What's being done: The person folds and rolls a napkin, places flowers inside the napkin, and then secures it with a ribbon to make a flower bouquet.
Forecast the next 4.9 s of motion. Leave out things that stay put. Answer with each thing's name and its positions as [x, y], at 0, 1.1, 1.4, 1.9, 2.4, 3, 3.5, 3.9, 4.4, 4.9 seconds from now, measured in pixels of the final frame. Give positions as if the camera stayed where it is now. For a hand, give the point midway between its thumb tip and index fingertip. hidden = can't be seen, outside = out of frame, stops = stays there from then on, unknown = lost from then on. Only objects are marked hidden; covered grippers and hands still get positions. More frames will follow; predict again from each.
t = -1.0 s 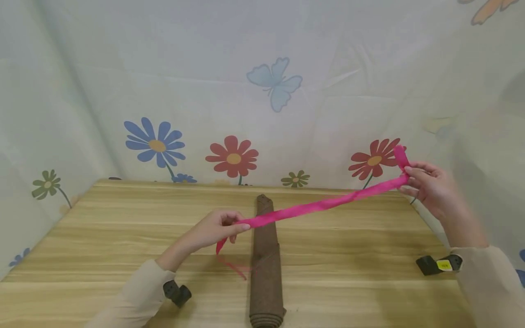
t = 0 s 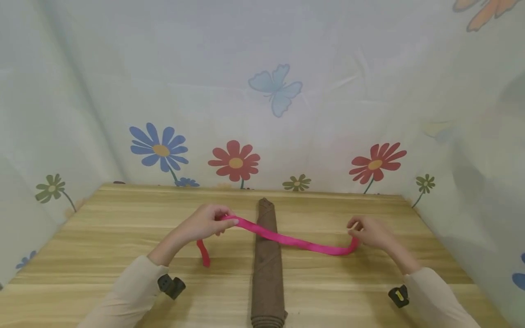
pink satin ribbon: [277, 238] [271, 216] [267, 198] [266, 191] [266, 197] [265, 198] [263, 199] [258, 200] stops
left hand: [232, 224] [222, 207] [221, 198] [226, 193] [229, 199] [226, 198] [224, 197] [223, 197] [228, 197] [222, 195]
right hand: [334, 230] [294, 222] [290, 203] [285, 192] [285, 196] [288, 198] [286, 199] [286, 201] [290, 200] [285, 201]

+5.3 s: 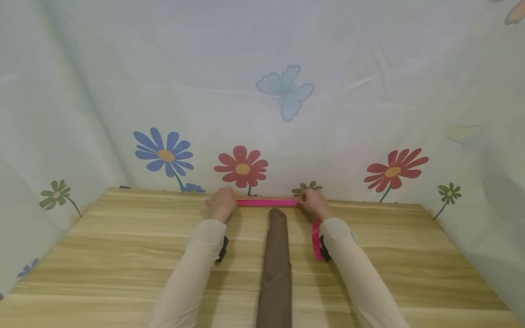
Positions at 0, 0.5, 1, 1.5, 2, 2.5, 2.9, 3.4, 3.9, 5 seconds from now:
pink satin ribbon: [269, 203] [269, 199] [266, 206] [268, 205] [266, 211] [263, 238] [260, 264] [255, 267] [254, 263] [252, 262]
left hand: [227, 202] [234, 203] [229, 202] [232, 201] [232, 203] [232, 234] [226, 259] [206, 263] [208, 250] [202, 234]
right hand: [293, 201] [285, 203] [290, 205] [288, 203] [291, 212] [311, 243] [325, 269] [318, 245] [330, 244] [319, 218]

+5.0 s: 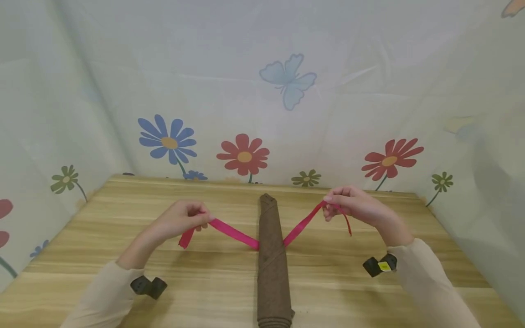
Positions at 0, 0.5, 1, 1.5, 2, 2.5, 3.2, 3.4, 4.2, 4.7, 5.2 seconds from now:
pink satin ribbon: [254, 244] [253, 243] [252, 242] [255, 238] [265, 232] [273, 236] [270, 236] [270, 237] [269, 232] [269, 225] [269, 223]
left hand: [207, 218] [210, 218] [208, 221] [220, 208] [279, 191] [305, 208] [253, 223] [248, 227] [248, 227] [254, 222] [259, 218]
right hand: [317, 205] [256, 196] [228, 215] [268, 216] [324, 221] [346, 221] [313, 238] [314, 239] [292, 218] [278, 203] [269, 196]

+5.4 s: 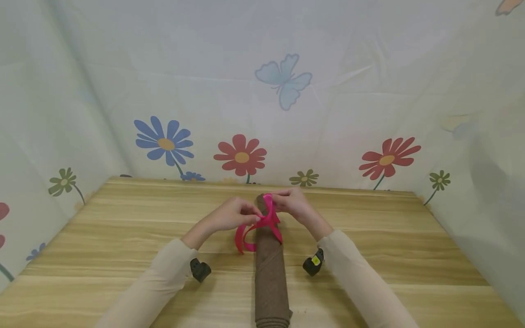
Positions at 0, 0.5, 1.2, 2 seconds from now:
right hand: [264, 196] [260, 199] [263, 213] unknown

